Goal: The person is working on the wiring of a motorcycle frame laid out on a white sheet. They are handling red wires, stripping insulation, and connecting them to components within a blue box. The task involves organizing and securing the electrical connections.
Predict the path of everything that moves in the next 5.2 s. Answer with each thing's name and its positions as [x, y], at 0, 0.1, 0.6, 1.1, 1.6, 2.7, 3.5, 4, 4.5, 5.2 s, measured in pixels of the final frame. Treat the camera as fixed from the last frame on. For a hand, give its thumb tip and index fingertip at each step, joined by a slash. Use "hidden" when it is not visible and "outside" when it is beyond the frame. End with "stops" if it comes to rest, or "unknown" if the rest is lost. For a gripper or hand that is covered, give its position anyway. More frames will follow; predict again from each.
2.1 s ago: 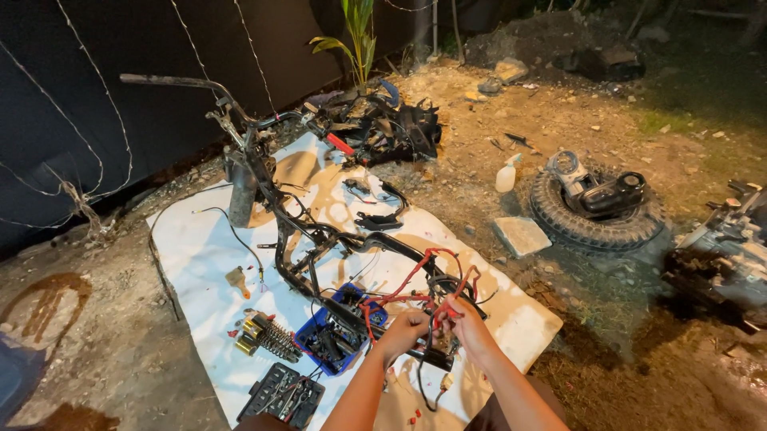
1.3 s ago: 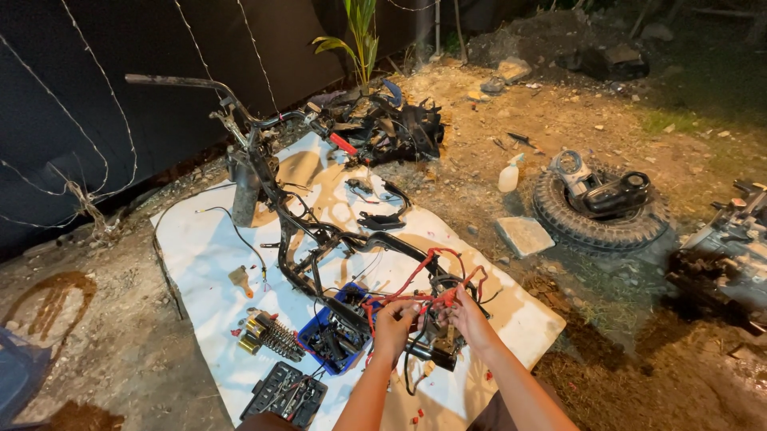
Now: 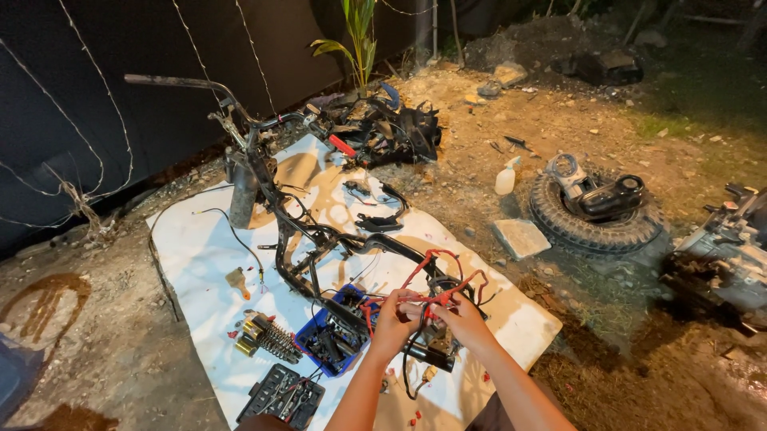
left hand: [425, 319]/[416, 298] [421, 322]/[417, 294] [420, 318]/[425, 301] [429, 317]/[426, 309] [423, 325]/[429, 306] [433, 317]/[428, 309] [421, 299]/[422, 301] [420, 297]/[420, 299] [415, 293]/[419, 295] [430, 318]/[431, 314]
right hand: [434, 306]/[435, 303] [433, 309]/[433, 306] [444, 313]/[437, 300] [443, 319]/[437, 310] [442, 315]/[435, 302] [443, 308]/[437, 306] [437, 313]/[428, 303] [436, 318]/[428, 306] [436, 311]/[427, 293] [444, 300]/[436, 289]

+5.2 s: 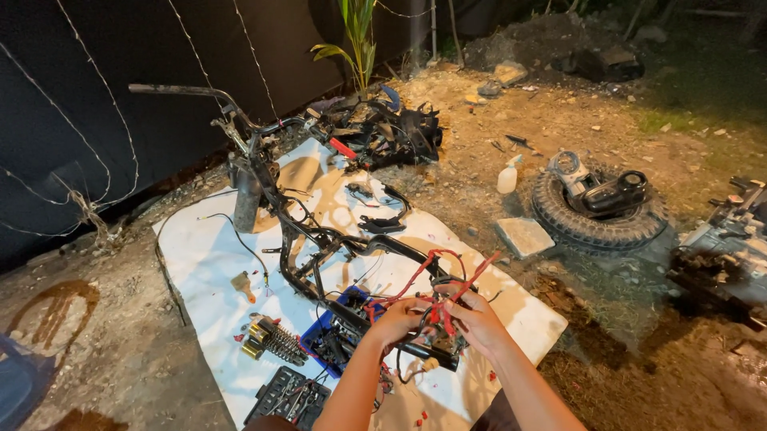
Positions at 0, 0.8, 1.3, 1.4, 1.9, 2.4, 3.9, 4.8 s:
left hand: [432, 320]/[434, 315] [412, 297]/[427, 305] [437, 318]/[429, 304] [438, 318]/[430, 308] [442, 319]/[426, 301] [439, 319]/[422, 291] [426, 297]/[421, 298] [418, 287]/[415, 291]
right hand: [446, 302]/[438, 290] [449, 294]/[441, 283] [447, 291]/[439, 282] [447, 291]/[438, 282] [448, 289]/[439, 280] [446, 289]/[440, 280] [435, 310]/[430, 307] [429, 324]/[429, 318]

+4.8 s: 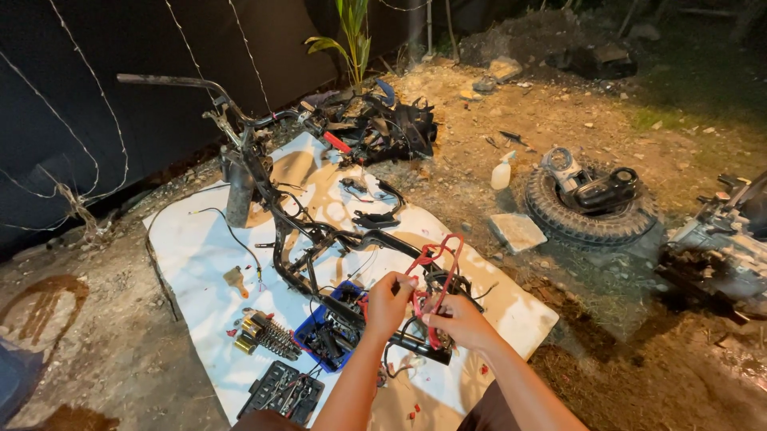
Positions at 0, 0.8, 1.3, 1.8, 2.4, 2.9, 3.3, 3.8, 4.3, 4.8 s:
left hand: [415, 281]/[411, 286] [435, 323]/[435, 330] [420, 298]/[415, 294] [412, 289]/[421, 301] [426, 308]/[432, 310] [427, 312]/[430, 309] [427, 316]/[432, 286] [422, 314]/[434, 285] [426, 318]/[429, 291] [421, 324]/[431, 293]
right hand: [425, 318]/[425, 313] [436, 303]/[438, 297] [446, 291]/[447, 286] [449, 286]/[451, 282] [448, 284]/[449, 281] [448, 284]/[447, 281] [445, 285]/[443, 280] [445, 283]/[441, 281] [444, 284]/[442, 282] [445, 284]/[436, 286]

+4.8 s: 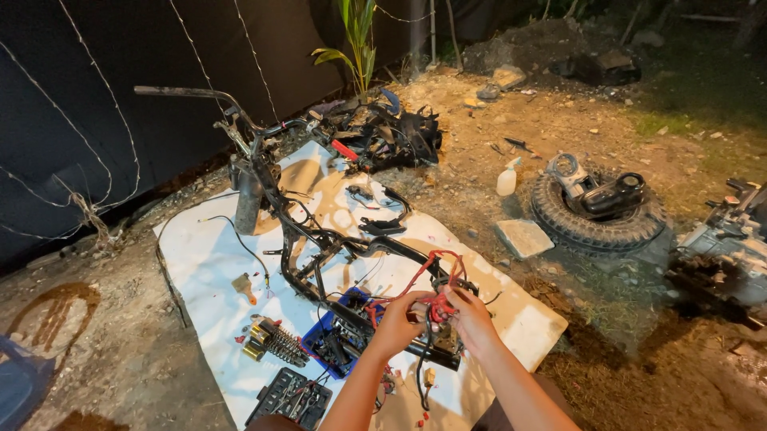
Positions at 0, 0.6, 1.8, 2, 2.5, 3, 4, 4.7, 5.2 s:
red and black cable assembly with connector: [440, 308] [438, 317] [427, 327] [429, 328] [434, 325] [436, 328] [425, 326] [434, 322] [386, 320]
left hand: [424, 327]/[435, 297] [429, 328]/[431, 311] [420, 356]/[412, 332] [402, 356]/[416, 332] [417, 320]/[417, 322] [424, 323]/[421, 316] [406, 298]/[408, 303] [410, 312]/[408, 314] [353, 318]/[353, 308]
right hand: [449, 288]/[440, 290] [456, 314]/[442, 302] [431, 333]/[429, 316] [431, 335]/[433, 315] [443, 335]/[433, 317] [447, 335]/[446, 318] [435, 335]/[438, 324] [452, 325]/[451, 313] [398, 314]/[397, 301]

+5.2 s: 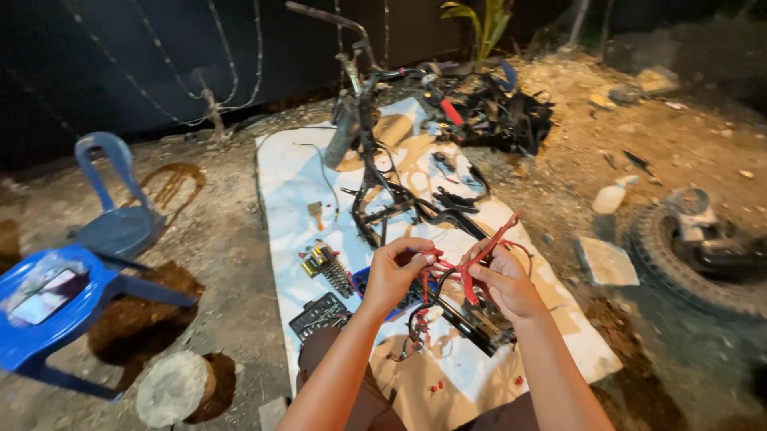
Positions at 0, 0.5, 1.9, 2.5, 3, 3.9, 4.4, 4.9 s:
red and black cable assembly with connector: [459, 269] [316, 268] [100, 426] [107, 406] [109, 401] [131, 376] [183, 318] [351, 247]
left hand: [429, 257]/[431, 249] [295, 278]/[296, 260] outside outside/[65, 422] [92, 421]/[82, 410] [107, 401]/[84, 384] [154, 340]/[142, 329] [332, 262]/[329, 248]
right hand: [473, 267]/[475, 256] [325, 264]/[324, 251] [109, 404]/[101, 396] [121, 381]/[116, 369] [121, 378]/[120, 365] [143, 353]/[141, 343] [203, 293]/[202, 285] [369, 232]/[369, 225]

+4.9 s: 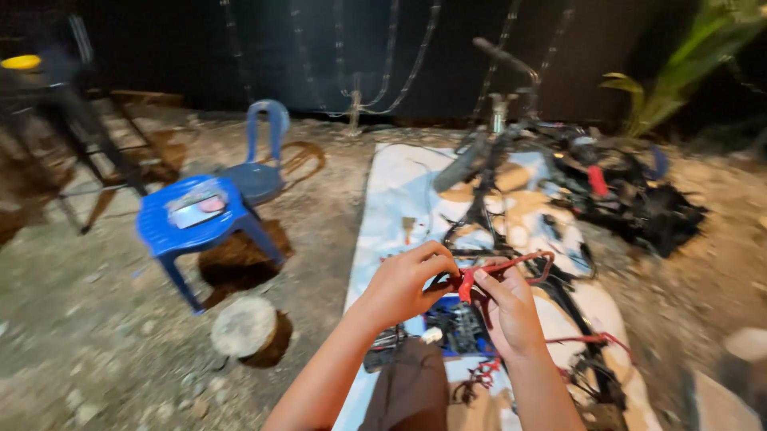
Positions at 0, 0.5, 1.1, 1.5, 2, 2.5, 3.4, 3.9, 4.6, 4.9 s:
red and black cable assembly with connector: [466, 281] [600, 340] [613, 355] [619, 362] [615, 370] [634, 375] [627, 367] [620, 375] [615, 377] [610, 374]
left hand: [449, 289]/[452, 275] [583, 342]/[601, 323] [611, 346]/[606, 337] [619, 350]/[609, 347] [610, 350]/[600, 344] [617, 349]/[611, 353] [616, 354]/[616, 345] [611, 364]/[625, 356] [606, 356]/[611, 349] [588, 345]/[598, 338]
right hand: [484, 273]/[484, 265] [611, 340]/[614, 336] [613, 361]/[618, 354] [625, 377]/[633, 372] [623, 382]/[636, 378] [662, 383]/[654, 372] [650, 378]/[640, 357] [621, 390]/[612, 361] [613, 396]/[611, 374] [605, 391]/[605, 372]

